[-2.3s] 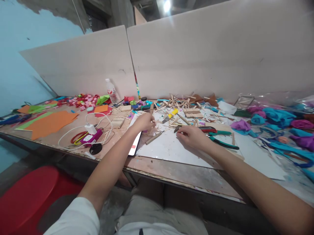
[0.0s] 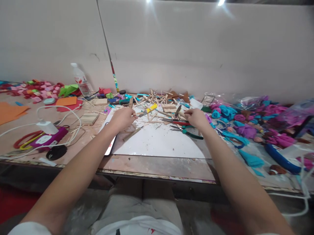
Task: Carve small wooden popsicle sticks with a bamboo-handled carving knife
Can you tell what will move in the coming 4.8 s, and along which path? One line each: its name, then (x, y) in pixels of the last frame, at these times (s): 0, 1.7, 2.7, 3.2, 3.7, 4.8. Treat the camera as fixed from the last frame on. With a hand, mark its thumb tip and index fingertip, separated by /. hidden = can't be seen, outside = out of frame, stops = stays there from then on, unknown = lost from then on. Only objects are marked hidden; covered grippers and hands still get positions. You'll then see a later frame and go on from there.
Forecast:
wooden-handled hammer: (186, 116) (202, 126) stops
wooden popsicle stick: hidden (139, 115) (155, 121) (146, 111) stops
left hand: (136, 119)/(133, 115) (137, 119)/(134, 115) (156, 124)/(153, 124) (150, 116)/(146, 117) (148, 116)/(144, 115) (149, 115)/(143, 119)

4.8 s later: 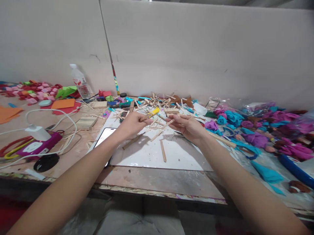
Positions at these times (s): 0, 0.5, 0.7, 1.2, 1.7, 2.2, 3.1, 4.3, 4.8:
wooden popsicle stick: (149, 117) (155, 124) (147, 119) (147, 125) (146, 122) (151, 123) (151, 125) (154, 129) (157, 127)
wooden popsicle stick: hidden hidden hidden hidden (157, 131) (161, 119) (161, 122) (161, 128) (163, 126)
left hand: (153, 121)/(145, 126) (158, 128)/(152, 133) (153, 122)/(143, 127) (147, 129)/(136, 133) (145, 125)/(137, 134) (149, 126)/(145, 136) (149, 127)/(148, 135) (150, 130)/(147, 139) (151, 128)/(149, 138)
right hand: (171, 116)/(167, 116) (165, 122)/(162, 125) (161, 138)/(164, 139) (172, 130)/(172, 133) (161, 132)/(162, 135) (161, 126)/(163, 126) (157, 129)/(157, 123) (158, 133)/(160, 133) (160, 131)/(160, 130)

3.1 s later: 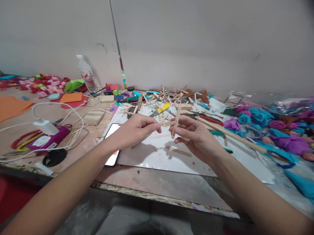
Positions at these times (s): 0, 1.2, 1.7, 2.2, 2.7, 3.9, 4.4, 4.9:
black smartphone: (112, 145) (112, 145) (112, 145) (112, 145) (112, 145) (97, 129) stops
wooden popsicle stick: (164, 124) (168, 128) (171, 127) (170, 126) (187, 106) hidden hidden (192, 111)
wooden popsicle stick: (177, 120) (177, 127) (179, 126) (176, 125) (201, 105) hidden hidden (202, 111)
left hand: (162, 126)/(160, 135) (163, 129)/(159, 139) (165, 128)/(162, 138) (168, 130)/(163, 137) (136, 88)/(139, 88) (108, 110)/(101, 109) (116, 119)/(112, 112) (141, 111)/(134, 112)
right hand: (172, 129)/(171, 122) (173, 134)/(175, 134) (176, 131)/(175, 130) (173, 131)/(173, 129) (194, 110)/(196, 108) unknown

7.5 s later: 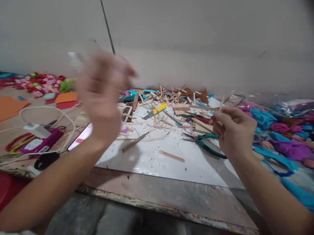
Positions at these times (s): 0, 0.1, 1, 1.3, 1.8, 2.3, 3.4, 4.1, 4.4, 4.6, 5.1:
wooden popsicle stick: (204, 108) (195, 113) (186, 125) (187, 121) (157, 115) (163, 125) (161, 147) (163, 143) (163, 143) (164, 141) (164, 140)
wooden popsicle stick: (220, 106) (210, 110) (202, 117) (205, 119) (155, 116) (165, 120) (164, 147) (165, 143) (165, 142) (167, 141) hidden
right hand: (214, 109)/(216, 112) (203, 115)/(207, 115) (193, 119)/(196, 126) (195, 119)/(196, 128) (178, 132)/(181, 142) (180, 130)/(179, 125) (169, 149)/(170, 156) (170, 145)/(170, 153) (171, 145)/(171, 151) (173, 143)/(172, 149) (185, 124)/(178, 126)

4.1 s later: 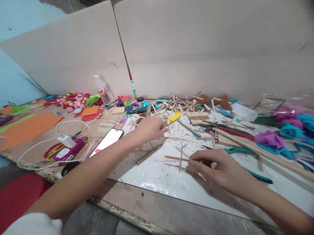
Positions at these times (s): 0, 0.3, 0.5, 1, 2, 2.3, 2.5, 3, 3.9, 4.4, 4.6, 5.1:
wooden popsicle stick: (179, 159) (179, 158) (180, 155) (180, 154) (180, 152) (180, 156) (182, 154) (178, 183) (179, 181) (179, 181) (175, 180) (175, 180)
left hand: (167, 130)/(163, 126) (175, 133)/(171, 127) (173, 135)/(166, 136) (168, 143)/(171, 146) (178, 151)/(164, 158) (177, 156)/(162, 163) (178, 154)/(162, 162) (174, 176)/(157, 179) (171, 183)/(160, 181) (168, 180)/(158, 181) (161, 161)/(152, 164) (152, 149)/(143, 150)
right hand: (187, 162)/(188, 171) (189, 161)/(189, 169) (191, 159)/(190, 166) (204, 137)/(196, 139) (186, 155)/(197, 170) (185, 159)/(194, 171) (186, 157)/(193, 169) (204, 143)/(205, 149) (245, 142)/(251, 138) unknown

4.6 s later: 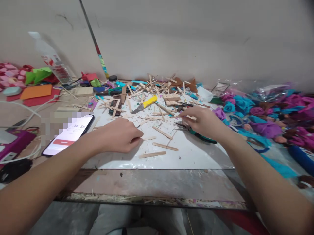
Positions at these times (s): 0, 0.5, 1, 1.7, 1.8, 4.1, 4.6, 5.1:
yellow pencil with purple dots: hidden hidden hidden hidden hidden (199, 154) (179, 148) (178, 148)
left hand: (140, 140)/(131, 145) (130, 130)/(120, 133) (131, 133)/(122, 137) (131, 135)/(124, 140) (131, 135)/(125, 140) (142, 155)/(147, 160) (140, 154)/(141, 163) (141, 153)/(142, 160)
right hand: (183, 118)/(180, 117) (176, 123)/(171, 124) (203, 108)/(205, 105) (183, 122)/(182, 115) (183, 122)/(184, 114) (157, 150)/(165, 152) (155, 143)/(167, 156) (157, 144)/(168, 156)

